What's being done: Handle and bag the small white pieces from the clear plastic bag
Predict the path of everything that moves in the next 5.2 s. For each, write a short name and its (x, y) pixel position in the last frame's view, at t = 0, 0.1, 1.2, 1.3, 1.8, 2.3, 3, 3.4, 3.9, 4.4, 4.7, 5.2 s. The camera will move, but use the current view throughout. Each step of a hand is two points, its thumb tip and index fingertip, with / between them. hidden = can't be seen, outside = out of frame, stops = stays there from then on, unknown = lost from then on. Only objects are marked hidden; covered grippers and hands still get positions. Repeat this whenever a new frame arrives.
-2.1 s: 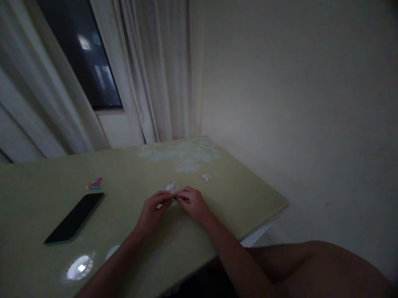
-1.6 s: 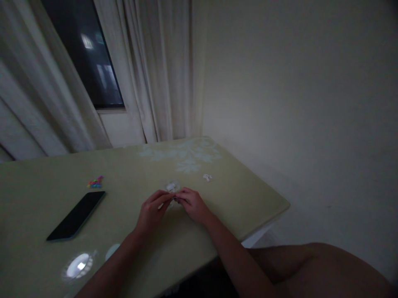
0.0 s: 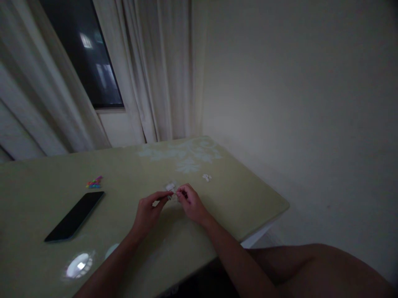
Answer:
bunch of mint green rings: (170, 197) (169, 197) (165, 198) (166, 199) (170, 202) (169, 203) (170, 206) stops
left hand: (168, 196)/(171, 193) (168, 197)/(172, 194) (164, 199)/(166, 197) (164, 201)/(167, 197) (169, 205)/(173, 200) (167, 205)/(170, 203) (167, 208)/(171, 206) (169, 209)/(173, 207) (169, 209)/(171, 207) (168, 208)/(171, 204) (167, 207)/(172, 203) (168, 211)/(172, 205)
right hand: (177, 192)/(177, 195) (177, 192)/(177, 195) (170, 218)/(173, 214) (172, 218)/(173, 214) (175, 204)/(174, 204) (184, 195)/(184, 194) (183, 210)/(183, 208) (177, 204)/(179, 205) (177, 197)/(177, 200) (180, 209)/(180, 208) (179, 202)/(180, 202) (174, 203)/(177, 205)

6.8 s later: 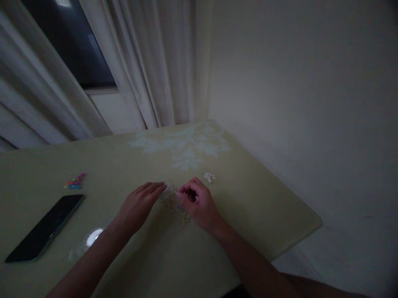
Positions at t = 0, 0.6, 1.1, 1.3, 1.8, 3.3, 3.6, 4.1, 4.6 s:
bunch of pale peach rings: hidden (157, 207) (156, 207) (159, 211) (162, 215) (159, 215) (159, 217) (158, 218) (158, 214)
left hand: (157, 196)/(168, 192) (158, 210)/(161, 205) (156, 209)/(157, 206) (159, 211)/(161, 212) (163, 214)/(159, 222) (159, 214)/(163, 213) (159, 214)/(158, 219) (160, 213)/(158, 220) (158, 214)/(164, 210)
right hand: (177, 196)/(179, 197) (166, 209)/(167, 208) (171, 213)/(169, 214) (172, 205)/(171, 208) (168, 210)/(169, 213) (174, 203)/(173, 205) (172, 202)/(172, 205) (172, 201)/(172, 204) (167, 206)/(169, 210)

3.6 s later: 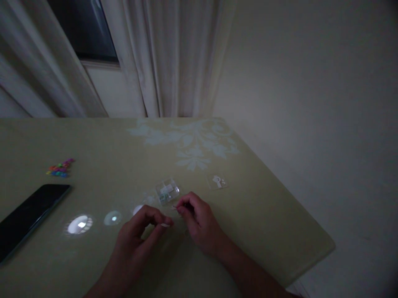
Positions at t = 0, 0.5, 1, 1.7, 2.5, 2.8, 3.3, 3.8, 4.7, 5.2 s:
bunch of pale peach rings: (165, 225) (164, 227) (164, 222) (164, 224) (165, 225) (170, 229) (169, 230) (168, 228) (170, 225) (168, 218)
left hand: (163, 220)/(162, 225) (166, 220)/(162, 226) (163, 220)/(170, 216) (164, 221)/(167, 222) (164, 223)/(166, 226) (168, 227)/(167, 232) (170, 227)/(172, 229) (166, 223)/(171, 222) (169, 225)/(175, 217) (169, 215)/(171, 216)
right hand: (179, 207)/(178, 210) (179, 206)/(178, 209) (175, 213)/(175, 216) (178, 217)/(180, 216) (180, 212)/(180, 218) (177, 222)/(181, 229) (175, 222)/(178, 227) (190, 204)/(191, 204) (180, 219)/(183, 221) (188, 199)/(186, 204)

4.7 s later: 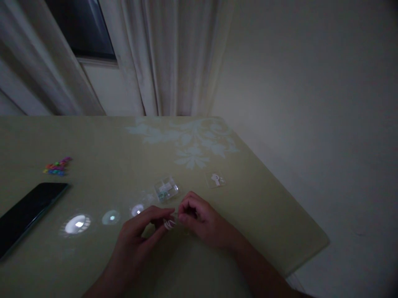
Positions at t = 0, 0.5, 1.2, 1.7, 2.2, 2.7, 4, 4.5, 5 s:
bunch of pale peach rings: (169, 223) (167, 215) hidden hidden (173, 191) stops
left hand: (169, 222)/(174, 215) (168, 212)/(171, 214) (165, 187)/(172, 189) (173, 203)/(184, 199) (178, 224)/(179, 229) (170, 227)/(172, 232) (176, 219)/(186, 216) (180, 220)/(186, 215) (177, 220)/(181, 221)
right hand: (179, 217)/(182, 218) (187, 196)/(185, 202) (194, 183)/(193, 186) (193, 200)/(194, 201) (201, 213)/(200, 212) (199, 212)/(199, 213) (192, 218)/(193, 217) (191, 224)/(191, 222) (187, 223)/(188, 221)

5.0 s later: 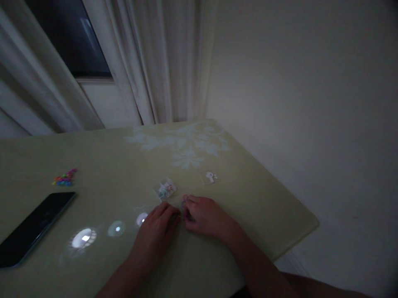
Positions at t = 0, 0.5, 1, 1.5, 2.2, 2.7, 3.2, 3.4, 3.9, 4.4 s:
bunch of yellow rings: (187, 216) (187, 216) (179, 222) (178, 222) (181, 217) (180, 216) (178, 219) (178, 219) (169, 210) (163, 203)
left hand: (176, 217)/(180, 218) (170, 221)/(174, 224) (168, 229)/(173, 230) (173, 228)/(177, 235) (177, 224)/(180, 226) (172, 216)/(180, 214) (172, 217)/(181, 215) (171, 218)/(180, 216) (165, 209)/(170, 207) (163, 204)/(168, 203)
right hand: (185, 219)/(186, 217) (184, 222)/(186, 216) (182, 222)/(184, 218) (181, 222)/(183, 219) (185, 217)/(185, 215) (184, 217)/(184, 214) (184, 218)/(182, 215) (183, 218)/(180, 216) (183, 201)/(179, 193) (183, 205)/(183, 196)

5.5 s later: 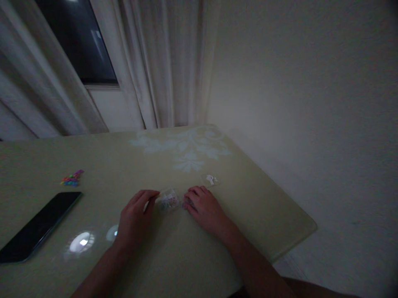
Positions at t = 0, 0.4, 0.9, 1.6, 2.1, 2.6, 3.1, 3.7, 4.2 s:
bunch of pink rings: (185, 202) (185, 202) (183, 205) (179, 206) (181, 209) (174, 205) (171, 205) (174, 208) (176, 209)
left hand: (155, 196)/(159, 195) (155, 194)/(160, 191) (154, 204)/(165, 192) (176, 208)/(181, 202) (178, 210)/(182, 205) (173, 205)/(174, 202) (171, 204)/(171, 202) (174, 206)/(176, 205) (176, 208)/(178, 206)
right hand: (184, 204)/(184, 199) (184, 205)/(183, 203) (183, 204)/(183, 203) (179, 210)/(183, 204) (181, 217)/(184, 208) (179, 205)/(182, 196) (183, 202)/(181, 198) (191, 210)/(191, 207) (192, 206)/(193, 204)

